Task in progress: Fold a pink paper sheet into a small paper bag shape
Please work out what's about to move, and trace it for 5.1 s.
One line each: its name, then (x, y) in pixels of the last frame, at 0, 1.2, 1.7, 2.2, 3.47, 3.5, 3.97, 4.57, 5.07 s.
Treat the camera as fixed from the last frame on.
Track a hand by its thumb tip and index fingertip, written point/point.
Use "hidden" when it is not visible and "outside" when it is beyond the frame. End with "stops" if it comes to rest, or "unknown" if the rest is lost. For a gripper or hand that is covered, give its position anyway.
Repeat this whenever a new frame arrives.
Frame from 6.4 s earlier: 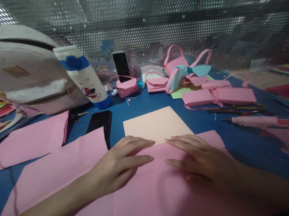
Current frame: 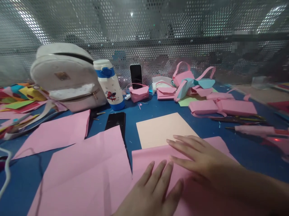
pink paper sheet with long folds: (185, 183) (194, 188) (193, 190) (194, 191) (192, 180) (192, 180) (192, 180) (187, 187) (193, 193)
left hand: (172, 199)/(182, 179) outside/(180, 180) (177, 208)/(180, 181) outside/(180, 180) (180, 215)/(182, 180) (180, 215)/(182, 180) (179, 215)/(182, 180) (158, 163)/(158, 151) (154, 165)/(146, 156)
right hand: (184, 172)/(169, 160) (148, 166)/(139, 150) (141, 169)/(133, 151) (146, 166)/(136, 150) (212, 147)/(203, 137) (213, 147)/(204, 137) (219, 146)/(207, 133) (211, 153)/(205, 145) (210, 158)/(202, 146)

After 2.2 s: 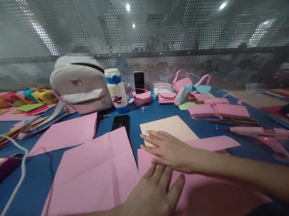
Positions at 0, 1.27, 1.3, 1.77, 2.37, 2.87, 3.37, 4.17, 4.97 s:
pink paper sheet with long folds: (194, 182) (193, 174) (193, 174) (193, 174) (189, 180) (194, 185) (189, 175) (188, 172) (194, 176)
left hand: (182, 209)/(182, 174) (182, 204)/(184, 173) (183, 205)/(184, 173) (182, 205)/(184, 174) (162, 159)/(161, 148) (159, 160)/(151, 152) (159, 151)/(157, 157) (167, 188)/(177, 168) outside/(176, 176)
right hand: (151, 161)/(142, 148) (209, 145)/(202, 137) (210, 145)/(203, 137) (216, 144)/(205, 133) (209, 150)/(203, 143) (208, 154)/(200, 144) (211, 146)/(206, 148) (204, 179)/(190, 154) (224, 189)/(207, 156)

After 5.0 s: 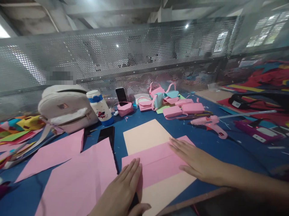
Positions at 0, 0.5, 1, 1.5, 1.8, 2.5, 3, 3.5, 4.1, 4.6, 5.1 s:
pink paper sheet with long folds: (158, 162) (160, 164) (160, 163) (163, 161) (179, 154) (161, 161) (158, 164) (160, 163) (158, 164) (158, 164) (154, 166)
left hand: (148, 206)/(145, 165) (134, 203)/(135, 172) (127, 204)/(130, 174) (150, 208)/(137, 167) (188, 195)/(183, 154) (149, 205)/(151, 162) (149, 205)/(151, 162) (141, 211)/(143, 166) (125, 205)/(131, 169) (126, 196)/(129, 170) (134, 152)/(138, 157)
right hand: (178, 167)/(168, 146) (191, 164)/(182, 142) (195, 165)/(185, 143) (197, 166)/(188, 143) (196, 164)/(188, 141) (183, 171)/(176, 143) (162, 181)/(155, 150) (187, 164)/(180, 143) (189, 165)/(183, 143) (191, 169)/(188, 144) (164, 151)/(158, 151)

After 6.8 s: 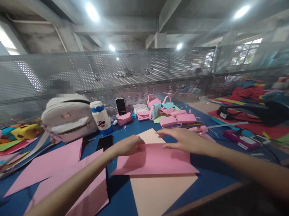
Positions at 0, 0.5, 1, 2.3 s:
pink paper sheet with long folds: (154, 160) (134, 165) (142, 175) (146, 155)
left hand: (140, 149)/(143, 151) (156, 150)/(156, 151) (145, 161)/(157, 150) (151, 180)/(157, 167)
right hand: (163, 144)/(157, 135) (158, 164)/(148, 155) (161, 164)/(166, 168) (154, 151)/(157, 155)

